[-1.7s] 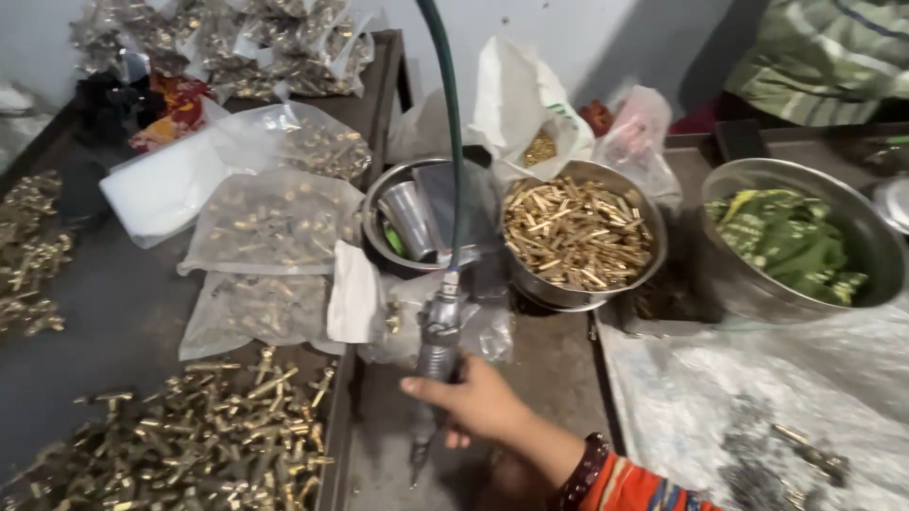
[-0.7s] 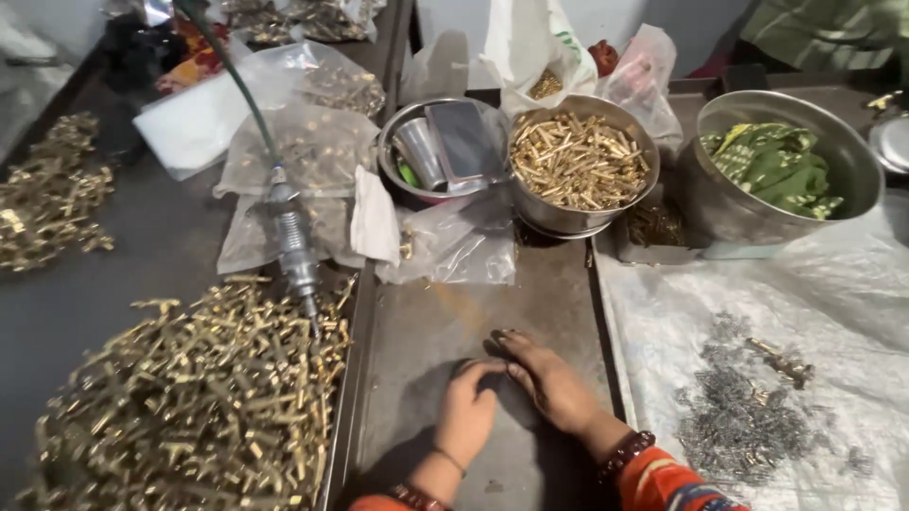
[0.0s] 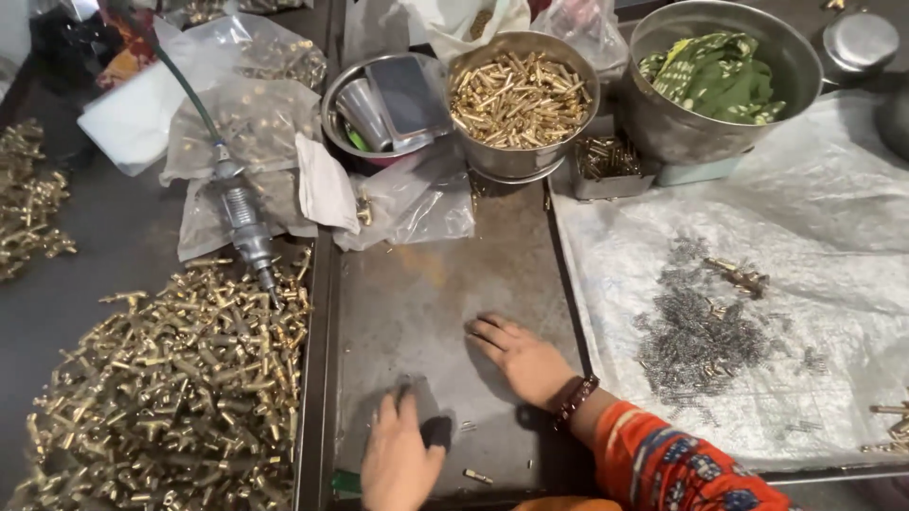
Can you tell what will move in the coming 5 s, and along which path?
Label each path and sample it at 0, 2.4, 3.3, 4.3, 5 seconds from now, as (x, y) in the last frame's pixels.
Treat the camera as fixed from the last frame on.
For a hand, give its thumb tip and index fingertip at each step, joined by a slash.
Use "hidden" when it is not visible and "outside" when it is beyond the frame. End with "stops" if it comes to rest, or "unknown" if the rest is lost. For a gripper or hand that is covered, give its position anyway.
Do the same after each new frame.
left hand: (436, 447)/(409, 384) (413, 456)/(403, 445) (442, 488)/(455, 467) (388, 375)/(386, 342) (393, 398)/(398, 394)
right hand: (495, 363)/(470, 337) (559, 471)/(553, 453) (508, 475)/(468, 459) (650, 361)/(644, 344) (532, 410)/(530, 400)

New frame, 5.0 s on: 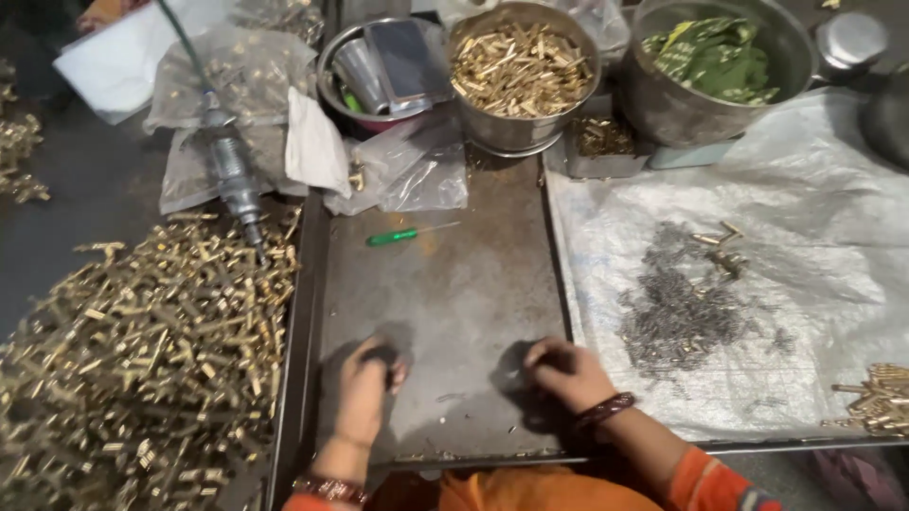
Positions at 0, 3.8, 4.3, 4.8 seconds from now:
right hand: (529, 376)/(528, 367) outside outside outside

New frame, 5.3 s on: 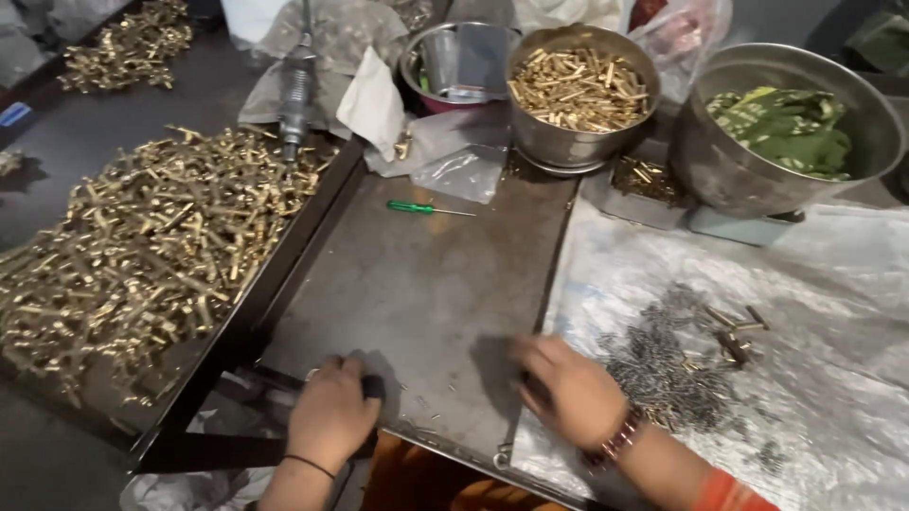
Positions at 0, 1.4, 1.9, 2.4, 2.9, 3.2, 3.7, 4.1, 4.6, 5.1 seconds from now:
left hand: (373, 399)/(355, 370) (401, 424)/(408, 386) (417, 421)/(428, 390) (422, 417)/(426, 394) (436, 421)/(445, 400) (449, 435)/(453, 420) (458, 423)/(457, 408) (461, 428)/(464, 415) (468, 437)/(460, 418) (419, 401)/(422, 394)
right hand: (522, 389)/(516, 352) (475, 450)/(457, 435) (612, 404)/(609, 372) (488, 462)/(480, 448) (506, 418)/(495, 400) (515, 404)/(511, 391) (529, 386)/(522, 381) (502, 435)/(502, 422) (495, 437)/(493, 423) (516, 393)/(509, 387)

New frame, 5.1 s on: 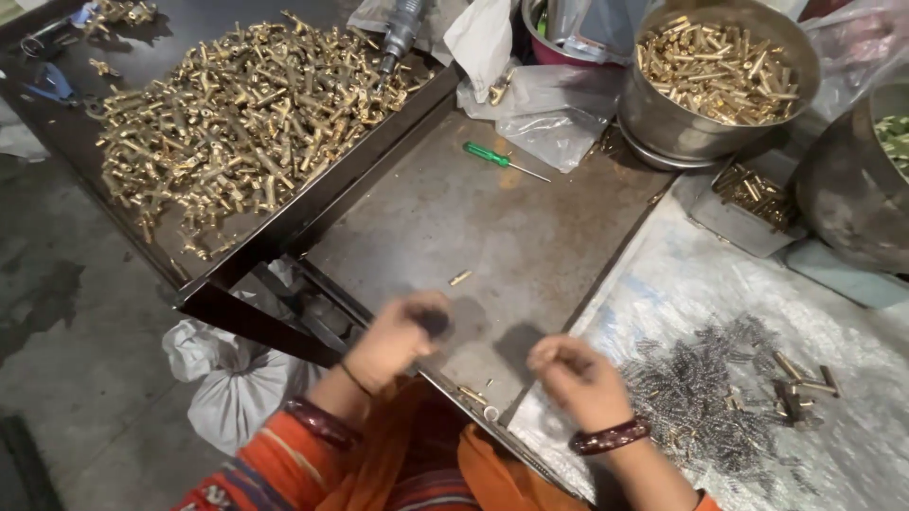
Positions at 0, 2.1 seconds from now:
pile of small steel springs: (710, 395) (766, 421)
left hand: (448, 335)/(453, 330) (666, 413)/(695, 326)
right hand: (542, 366)/(538, 358) outside

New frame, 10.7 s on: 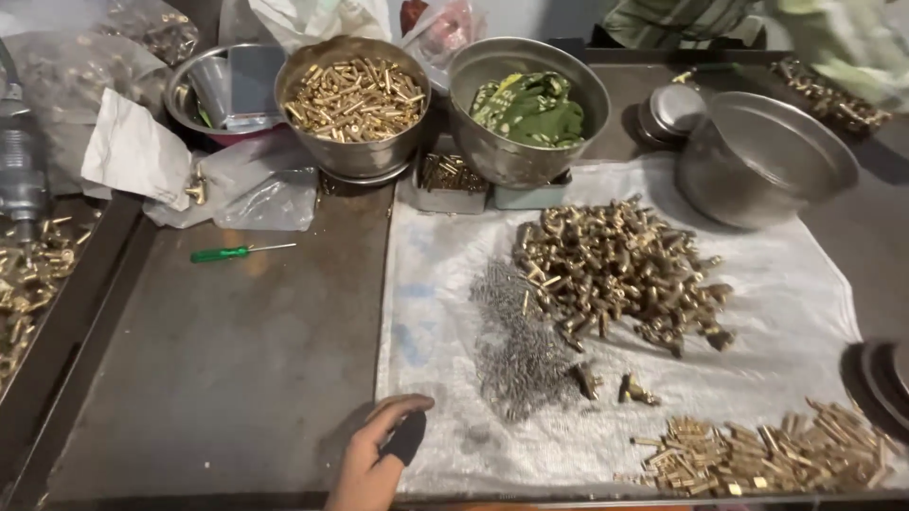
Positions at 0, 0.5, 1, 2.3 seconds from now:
pile of brass tubes: (767, 454) (767, 454) (767, 454) (710, 438)
left hand: (418, 422)/(427, 406) (415, 372)/(430, 373) (400, 376)/(423, 374) (403, 370)/(423, 372)

